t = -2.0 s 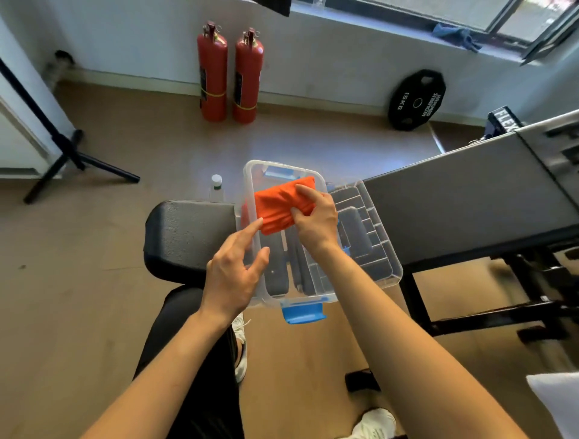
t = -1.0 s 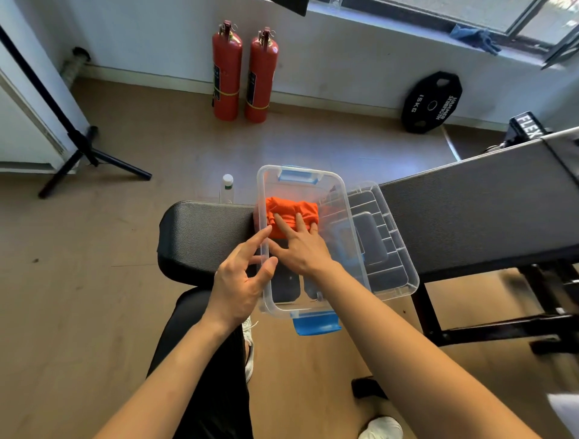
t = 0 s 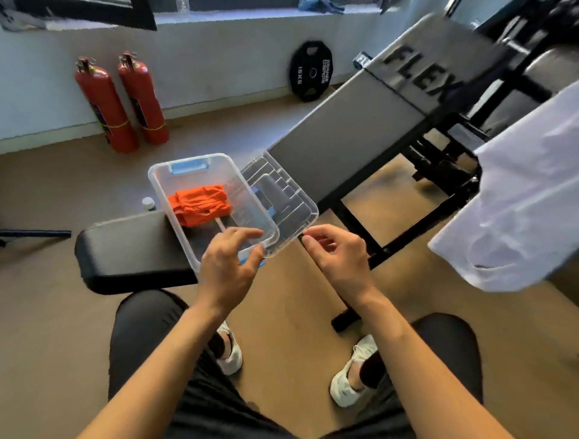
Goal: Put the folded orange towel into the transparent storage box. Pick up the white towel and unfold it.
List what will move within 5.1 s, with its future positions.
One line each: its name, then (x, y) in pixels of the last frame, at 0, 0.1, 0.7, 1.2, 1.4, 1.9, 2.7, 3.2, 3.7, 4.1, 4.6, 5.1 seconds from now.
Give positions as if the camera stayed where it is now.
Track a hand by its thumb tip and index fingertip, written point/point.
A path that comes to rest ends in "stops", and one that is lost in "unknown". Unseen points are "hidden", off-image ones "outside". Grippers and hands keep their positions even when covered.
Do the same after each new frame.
white towel (sleeveless shirt): (518, 199) (518, 199) outside outside (575, 273) (355, 389) (408, 388) (426, 406) (415, 398) (403, 361) (365, 337) (349, 333)
left hand: (262, 245)/(262, 237) (306, 260)/(310, 257) (493, 248)/(468, 216) (422, 276)/(420, 286) (367, 283)/(365, 297) (307, 283)/(311, 285) (338, 294)/(341, 318) (354, 307)/(345, 314) (355, 314)/(354, 307) (356, 277)/(360, 267) (333, 254)/(346, 247) (293, 241)/(302, 239)
right hand: (306, 238)/(304, 234) (359, 244)/(358, 239) (508, 273)/(541, 273) (474, 324)/(469, 334) (444, 349)/(452, 350) (387, 342)/(389, 319) (370, 303)/(369, 301) (361, 341)/(358, 326) (345, 366)/(341, 348) (348, 330)/(356, 319) (304, 315)/(308, 302) (342, 287)/(332, 286)

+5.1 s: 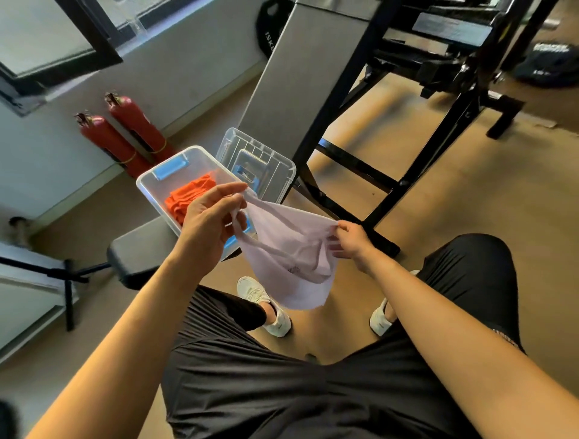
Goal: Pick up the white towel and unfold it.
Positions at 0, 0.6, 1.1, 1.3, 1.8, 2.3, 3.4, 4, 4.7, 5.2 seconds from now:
white towel (sleeveless shirt): (289, 253) (292, 252) (281, 260) (295, 260) (326, 265) (327, 272) (357, 230) (343, 217) (343, 242) (348, 254)
left hand: (241, 195)/(248, 191) (245, 198)/(251, 191) (238, 205)/(243, 199) (251, 215)/(254, 210) (263, 243)/(264, 240) (264, 242)/(271, 239) (278, 210)/(275, 207) (279, 162)/(276, 174) (329, 179)/(329, 190) (332, 192)/(343, 193)
right hand: (333, 227)/(324, 229) (315, 235)/(324, 216) (320, 243)/(318, 226) (331, 218)/(329, 199) (390, 219)/(381, 207) (391, 234)/(394, 237) (428, 136)/(423, 139) (428, 140)/(431, 162) (344, 182)/(343, 185) (337, 207)/(343, 186)

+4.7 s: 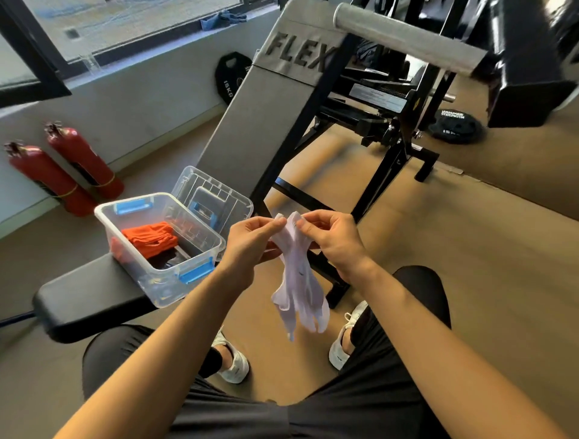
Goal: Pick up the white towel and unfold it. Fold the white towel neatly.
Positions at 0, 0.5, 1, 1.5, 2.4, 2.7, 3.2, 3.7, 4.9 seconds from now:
white towel (sleeveless shirt): (298, 276) (303, 287) (298, 278) (316, 277) (294, 266) (299, 267) (307, 266) (331, 256) (291, 285)
left hand: (284, 218)/(284, 228) (287, 230)/(296, 231) (291, 279)/(276, 240) (288, 259)/(295, 266) (278, 221)/(277, 226) (292, 209)/(288, 215) (293, 209)/(299, 207) (337, 275)/(330, 259) (295, 263)/(291, 252)
right hand: (297, 221)/(296, 223) (291, 243)/(296, 224) (311, 231)/(305, 227) (334, 218)/(330, 214) (324, 224)/(312, 209) (299, 230)/(293, 205) (313, 210)/(309, 192) (349, 177)/(349, 163) (330, 242)/(334, 225)

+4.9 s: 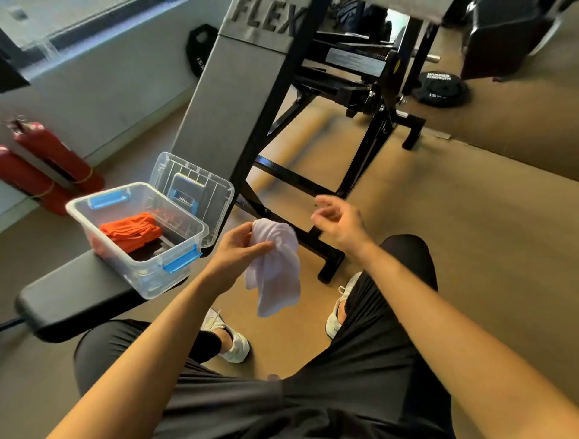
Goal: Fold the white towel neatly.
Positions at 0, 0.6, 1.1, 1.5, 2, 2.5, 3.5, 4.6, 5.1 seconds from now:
white towel (sleeveless shirt): (275, 264) (302, 263) (291, 251) (295, 262) (299, 249) (304, 252) (290, 240) (294, 252) (313, 227)
left hand: (277, 242)/(273, 232) (274, 222)/(284, 216) (292, 238)/(293, 223) (286, 229)/(295, 230) (275, 217)/(274, 212) (283, 227)/(273, 208) (284, 218)/(277, 212) (307, 213)/(295, 206) (300, 268)/(293, 265)
right hand: (312, 218)/(316, 200) (288, 228)/(282, 208) (298, 194)/(294, 201) (294, 217)/(287, 196) (298, 226)/(292, 204) (307, 210)/(304, 208) (305, 212)/(295, 190) (295, 216)/(289, 178) (319, 172)/(317, 160)

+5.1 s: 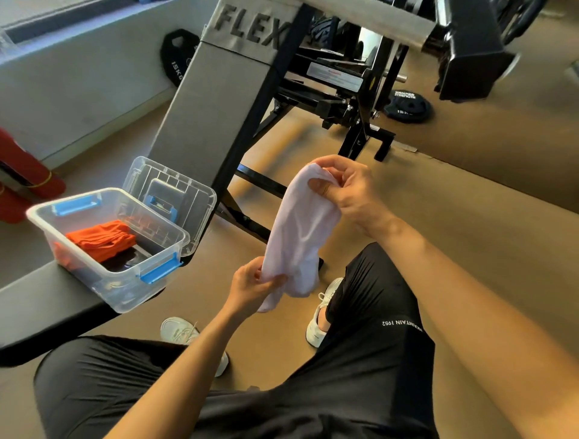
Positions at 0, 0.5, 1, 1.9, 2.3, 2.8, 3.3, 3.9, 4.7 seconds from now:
white towel (sleeveless shirt): (301, 234) (296, 226) (295, 234) (268, 257) (260, 263) (269, 281) (270, 264) (283, 271) (269, 296)
left hand: (287, 275)/(280, 272) (281, 249)/(265, 223) (285, 269)/(280, 247) (249, 255)/(267, 258) (236, 244)/(257, 244) (247, 254)/(270, 253) (266, 285)/(252, 253) (269, 284)/(271, 265) (263, 310)/(269, 271)
right hand: (309, 180)/(308, 169) (307, 188)/(300, 171) (329, 166)/(328, 157) (297, 207)/(296, 198) (279, 313)/(270, 300) (269, 267)/(263, 213) (275, 247)/(280, 229) (301, 235)/(291, 233) (257, 308)/(256, 266)

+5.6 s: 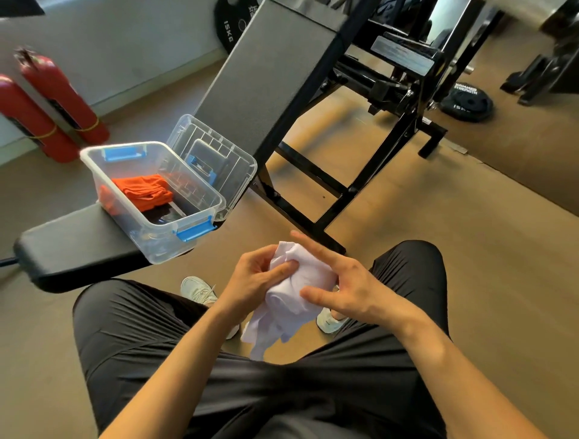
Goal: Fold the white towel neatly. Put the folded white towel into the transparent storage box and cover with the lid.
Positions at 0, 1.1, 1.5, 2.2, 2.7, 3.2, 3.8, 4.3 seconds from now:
white towel (sleeveless shirt): (291, 291) (271, 256) (264, 276) (266, 266) (218, 214) (160, 178) (156, 215) (154, 221)
left hand: (295, 261)/(297, 261) (235, 276)/(236, 270) (237, 260)/(231, 255) (249, 274)/(240, 263) (196, 224)/(197, 209) (167, 200)/(148, 168) (157, 226)/(140, 212) (156, 235)/(134, 211)
right hand: (301, 288)/(294, 234) (291, 264)/(289, 229) (280, 290)/(271, 255) (267, 286)/(271, 244) (218, 230)/(222, 192) (167, 181)/(167, 155) (164, 214)/(152, 196) (159, 229)/(140, 209)

